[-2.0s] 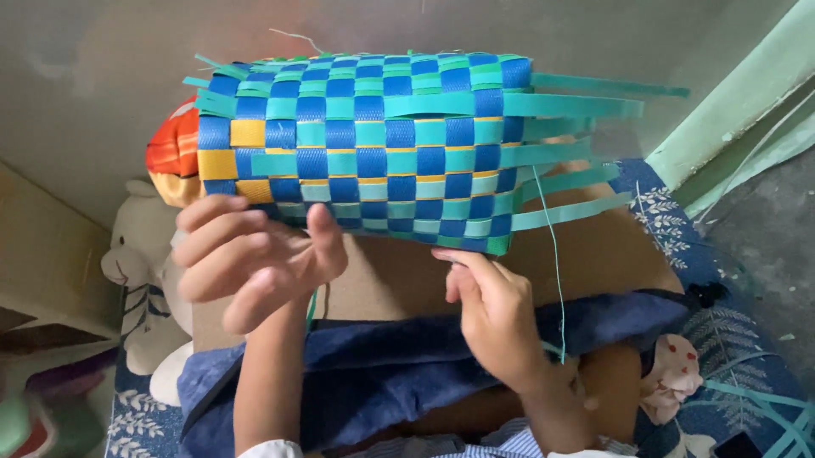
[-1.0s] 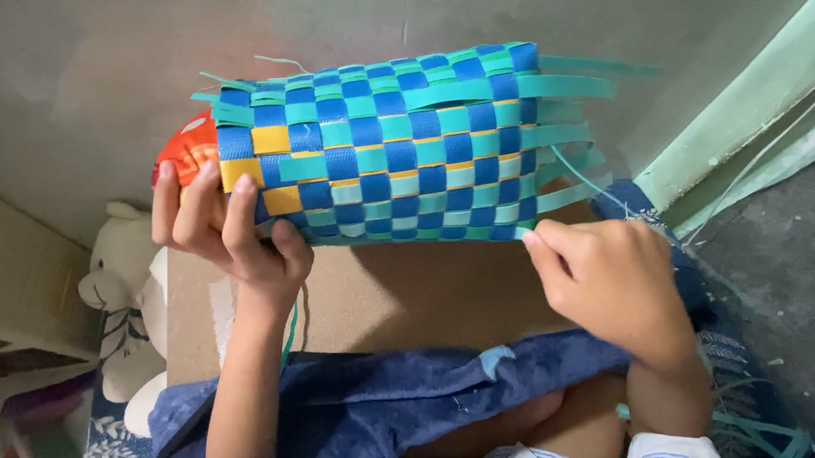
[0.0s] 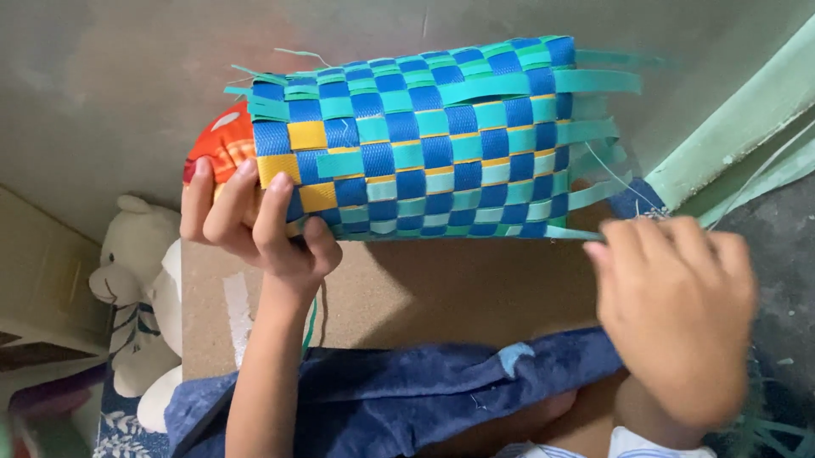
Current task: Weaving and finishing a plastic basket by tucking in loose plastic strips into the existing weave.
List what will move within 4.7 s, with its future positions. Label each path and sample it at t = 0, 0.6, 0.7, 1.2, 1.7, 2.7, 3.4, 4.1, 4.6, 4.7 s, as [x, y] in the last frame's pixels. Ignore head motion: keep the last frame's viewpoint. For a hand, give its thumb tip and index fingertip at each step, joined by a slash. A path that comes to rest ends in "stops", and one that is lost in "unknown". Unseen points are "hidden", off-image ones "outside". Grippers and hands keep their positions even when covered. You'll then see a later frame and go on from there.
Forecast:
teal plastic strip: [588, 235] [571, 222] [555, 223] [491, 247] [512, 238] [542, 226] [530, 228] [537, 231] [540, 218] [542, 221]
right hand: [591, 246]/[607, 238] [525, 257]/[506, 228] [509, 243]/[489, 233] [471, 251]/[470, 268] [487, 259]/[498, 258] [504, 229]/[516, 253] [485, 235]/[501, 240] [512, 271]/[573, 274] [498, 229]/[555, 181] [506, 225]/[558, 177]

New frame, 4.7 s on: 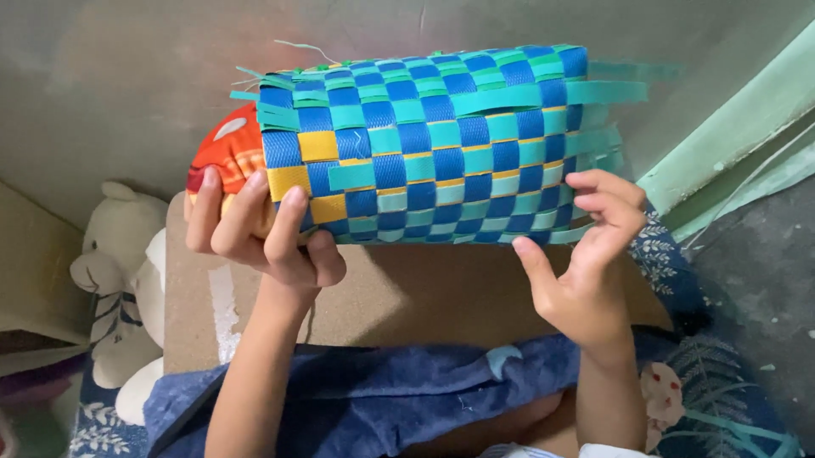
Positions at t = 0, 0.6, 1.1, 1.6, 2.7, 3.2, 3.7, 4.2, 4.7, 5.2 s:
woven plastic basket stuffed with an orange cushion: [415, 148] [414, 153] [403, 155] [405, 155] [415, 160] [415, 159] [410, 166] [411, 160] [406, 165] [398, 166]
teal plastic strip: [560, 237] [562, 246] [540, 243] [510, 243] [480, 254] [479, 252] [472, 258] [496, 251] [488, 254] [404, 262]
left hand: [314, 231]/[309, 189] [314, 237]/[308, 194] [313, 245]/[306, 201] [317, 237]/[307, 202] [327, 243]/[320, 208] [320, 241]/[317, 207] [321, 247]/[315, 207] [315, 241]/[313, 203] [320, 244]/[312, 208] [333, 256]/[315, 212]
right hand: [520, 238]/[582, 192] [462, 246]/[472, 246] [469, 249]/[459, 248] [435, 257]/[425, 273] [475, 261]/[483, 279] [469, 250]/[483, 270] [454, 261]/[508, 236] [440, 266]/[444, 263] [428, 267]/[420, 256] [372, 320]/[381, 309]

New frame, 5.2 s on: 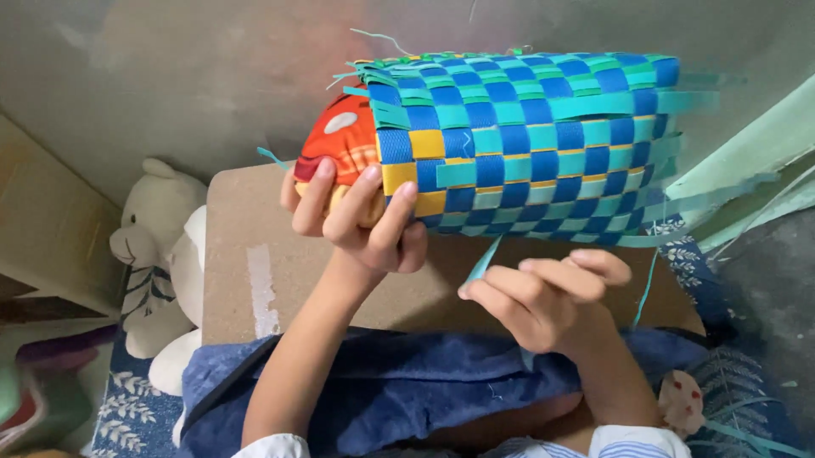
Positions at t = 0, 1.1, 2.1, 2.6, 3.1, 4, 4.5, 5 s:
woven plastic basket stuffed with an orange cushion: [507, 146] [527, 157] [534, 154] [534, 148] [538, 151] [536, 151] [529, 156] [532, 143]
teal plastic strip: [503, 238] [539, 246] [524, 246] [521, 239] [512, 243] [517, 238] [504, 247] [470, 253]
left hand: [429, 229]/[420, 185] [438, 235]/[436, 190] [421, 214]/[430, 174] [421, 203]/[428, 164] [423, 218]/[430, 177] [421, 218]/[430, 178] [407, 279]/[444, 203] [422, 258]/[452, 191]
right hand: [472, 289]/[473, 282] [484, 256]/[520, 278] [502, 250]/[580, 254] [494, 229]/[569, 167] [496, 236]/[515, 240] [496, 253]/[504, 229] [470, 270]/[483, 263] [435, 294]/[436, 290]

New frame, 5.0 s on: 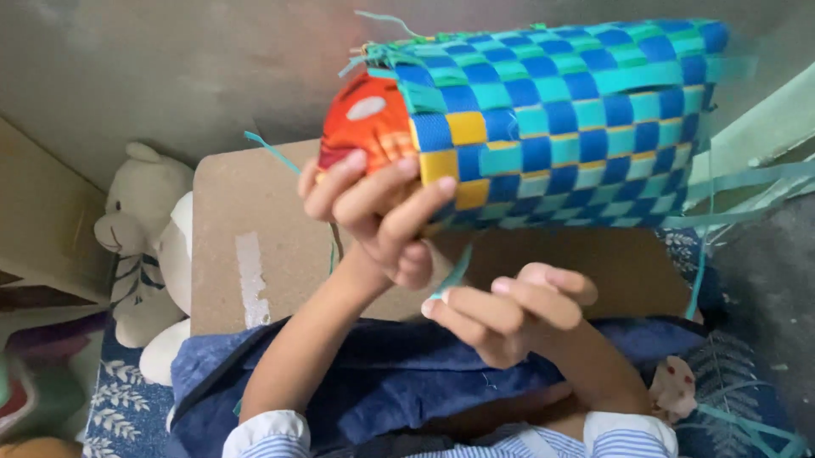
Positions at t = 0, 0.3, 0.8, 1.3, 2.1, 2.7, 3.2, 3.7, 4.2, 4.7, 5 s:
woven plastic basket stuffed with an orange cushion: [541, 127] [540, 141] [541, 142] stops
teal plastic strip: [471, 249] [467, 245] [485, 237] [483, 234] [486, 232] [485, 241] [484, 236] [481, 237] [483, 233] [484, 251] [484, 246]
left hand: [420, 255]/[452, 181] [405, 247]/[433, 178] [412, 239]/[437, 179] [407, 251]/[438, 185] [418, 265]/[455, 202] [414, 268]/[449, 201] [415, 272]/[446, 202] [413, 276]/[442, 202] [419, 280]/[446, 201] [417, 281]/[452, 215] [422, 270]/[449, 214]
right hand: [433, 294]/[434, 290] [453, 255]/[447, 265] [482, 234]/[484, 235] [477, 239]/[479, 238] [446, 239]/[450, 232] [472, 257]/[477, 249] [467, 233]/[478, 220] [460, 223]/[473, 204] [459, 216]/[463, 224] [473, 263]/[501, 250] [480, 258]/[497, 267]

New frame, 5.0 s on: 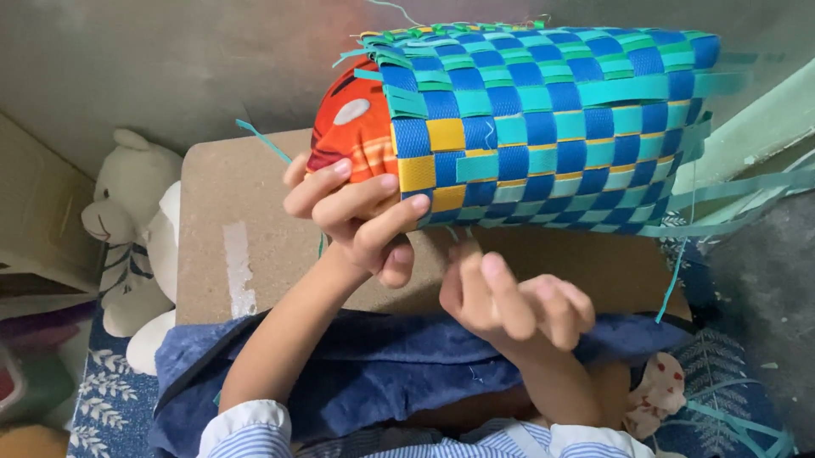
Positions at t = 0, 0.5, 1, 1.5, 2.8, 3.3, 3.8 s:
left hand: [401, 255]/[430, 198] [406, 253]/[441, 214] [401, 257]/[446, 209] [405, 266]/[443, 205] [399, 264]/[434, 197] [384, 270]/[432, 199] [362, 280]/[432, 207]
right hand: [462, 244]/[479, 254] [442, 251]/[471, 250] [479, 252]/[477, 247] [452, 226]/[455, 228] [448, 217]/[522, 234] [444, 220]/[525, 226] [426, 235]/[438, 236]

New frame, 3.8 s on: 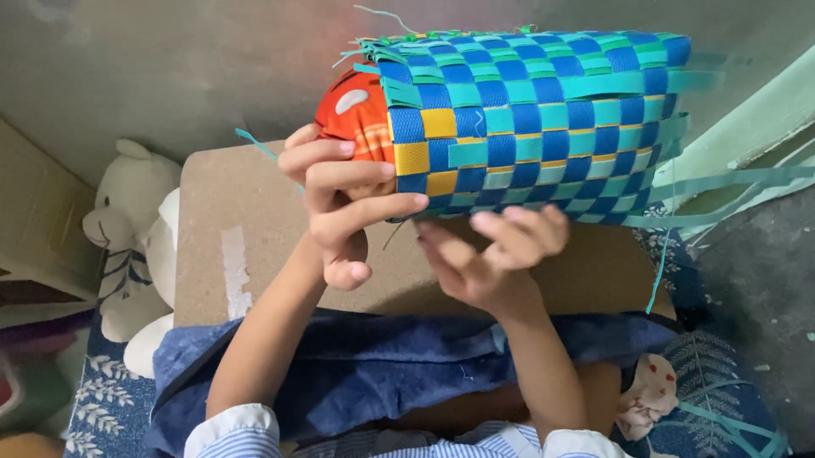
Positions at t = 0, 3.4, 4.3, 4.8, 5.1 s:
woven plastic basket stuffed with an orange cushion: [516, 125] [581, 173] [579, 166] stops
teal plastic strip: [452, 219] [645, 262] stops
teal plastic strip: hidden [779, 441] [649, 338] [533, 306] [434, 279]
left hand: [361, 267]/[427, 199] [524, 308]/[585, 321] [489, 327]/[543, 342] unknown
right hand: [422, 229]/[433, 228] [763, 456]/[787, 455] unknown

